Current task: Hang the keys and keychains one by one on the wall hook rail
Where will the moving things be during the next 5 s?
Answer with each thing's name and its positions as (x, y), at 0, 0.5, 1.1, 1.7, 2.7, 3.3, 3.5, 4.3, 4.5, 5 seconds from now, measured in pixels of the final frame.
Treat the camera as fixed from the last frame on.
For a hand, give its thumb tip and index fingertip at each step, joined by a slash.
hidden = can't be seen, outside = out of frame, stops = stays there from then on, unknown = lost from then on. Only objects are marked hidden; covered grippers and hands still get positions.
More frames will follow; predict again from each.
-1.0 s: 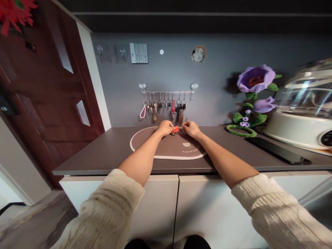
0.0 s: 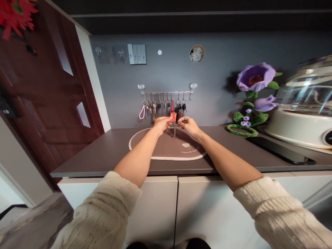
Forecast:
keys with red tag: (173, 119) (171, 116) (171, 117) (175, 120) (191, 115) (193, 102) (192, 102) (190, 105) stops
left hand: (173, 118)/(171, 119) (171, 114)/(170, 116) (171, 115)/(170, 116) (173, 118)/(173, 117) (179, 131)/(177, 134) (178, 133)/(177, 136) (178, 132)/(178, 135) (178, 129)/(178, 128) (175, 124)/(167, 112) (154, 141)/(139, 113)
right hand: (179, 123)/(179, 122) (174, 124)/(176, 122) (176, 121)/(177, 121) (179, 118)/(179, 118) (193, 109)/(193, 111) (196, 98)/(195, 98) (195, 98)/(194, 99) (193, 111)/(194, 111) (187, 112)/(188, 109) (175, 131)/(190, 108)

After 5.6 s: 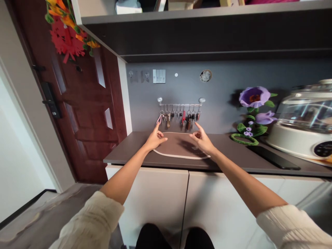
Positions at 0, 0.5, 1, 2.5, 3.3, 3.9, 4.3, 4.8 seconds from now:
keychain with pink loop strap: (160, 119) (160, 116) (165, 116) (159, 112) (156, 117) (168, 130) (174, 140) (173, 141)
keys with brown wooden pendant: (169, 121) (169, 121) (174, 120) hidden (153, 119) hidden hidden hidden
small black-headed key set: (172, 116) (172, 116) hidden (165, 112) (161, 119) (169, 138) hidden hidden
key bunch with red strap: (186, 118) (186, 118) (185, 117) (191, 121) (192, 136) stops
left hand: (167, 138)/(158, 122) (169, 118)/(160, 115) (175, 115)/(167, 115) (162, 108)/(161, 107) (159, 113)/(159, 112) (172, 133)/(170, 132) (176, 142)/(175, 137) (177, 143)/(175, 140)
right hand: (191, 135)/(196, 122) (191, 118)/(203, 114) (183, 115)/(198, 114) (189, 119)/(193, 112) (188, 137)/(187, 129) (182, 125)/(187, 121) (176, 117)/(178, 117) (178, 116)/(180, 117)

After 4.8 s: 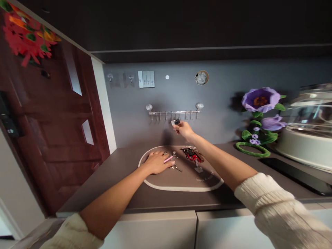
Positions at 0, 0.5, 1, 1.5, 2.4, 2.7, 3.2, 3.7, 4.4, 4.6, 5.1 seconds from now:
black and silver keys: (176, 123) (179, 160) hidden hidden hidden hidden hidden hidden hidden hidden hidden
left hand: (175, 162)/(171, 157) (173, 163)/(171, 154) (151, 146)/(151, 167) (154, 144)/(153, 163) (164, 154)/(162, 155) (162, 156)/(163, 157) (161, 151)/(161, 150) (159, 145)/(161, 144) (158, 142)/(161, 141) stops
right hand: (173, 126)/(176, 127) (184, 162)/(180, 159) (202, 142)/(205, 163) (200, 141)/(201, 161) (172, 146)/(170, 146) (173, 148)/(170, 148) (172, 148)/(170, 148) (171, 145)/(169, 142) (167, 148)/(166, 149) (167, 147)/(167, 149) (167, 147)/(166, 147)

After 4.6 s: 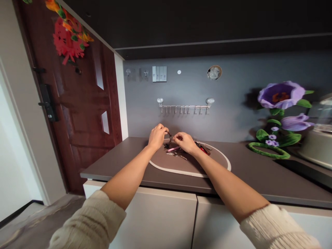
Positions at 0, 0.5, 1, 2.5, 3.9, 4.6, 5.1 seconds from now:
keys with brown wooden pendant: (171, 139) (171, 136) (172, 134) (164, 126) (160, 122) stops
left hand: (165, 132)/(169, 132) (165, 130)/(168, 130) (170, 135)/(171, 134) (155, 124)/(157, 127) (154, 129)/(154, 133) (166, 139)/(166, 141) (166, 144)/(165, 146)
right hand: (174, 138)/(174, 140) (173, 137)/(173, 137) (179, 129)/(178, 131) (167, 116)/(169, 120) (167, 116)/(165, 116) (175, 136)/(173, 136) (175, 140)/(172, 140)

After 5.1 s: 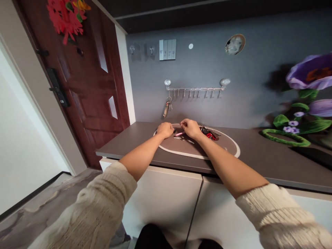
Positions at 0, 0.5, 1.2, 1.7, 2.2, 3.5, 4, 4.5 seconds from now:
small black-headed key set: (175, 130) (174, 129) (177, 125) (178, 124) (180, 121) (176, 101) (175, 102) (175, 103)
left hand: (173, 129)/(173, 131) (174, 125)/(174, 126) (174, 120)/(175, 122) (175, 119)/(176, 122) (175, 118)/(175, 120) (171, 120)/(170, 124) stops
right hand: (183, 125)/(180, 125) (183, 126)/(180, 127) (179, 123)/(178, 124) (179, 120)/(179, 122) (182, 118)/(183, 119) (178, 96)/(176, 98) unknown

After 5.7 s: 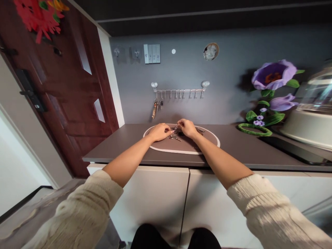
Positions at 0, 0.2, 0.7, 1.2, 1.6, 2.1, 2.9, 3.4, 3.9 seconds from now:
keychain with pink loop strap: (172, 131) (172, 131) (169, 128) (168, 123) (168, 120) (167, 119) (168, 129) stops
left hand: (174, 132)/(171, 133) (170, 131)/(170, 134) (167, 124)/(166, 129) (165, 119)/(165, 124) (165, 116)/(166, 121) (163, 116)/(165, 119) (167, 120)/(169, 119) (169, 119)/(170, 120) (168, 117)/(168, 118)
right hand: (179, 125)/(177, 124) (179, 125)/(176, 125) (179, 125)/(176, 125) (175, 125)/(174, 125) (174, 124)/(173, 125) (176, 120)/(174, 122) (176, 117)/(174, 118) (174, 117)/(172, 117) (172, 119)/(172, 120)

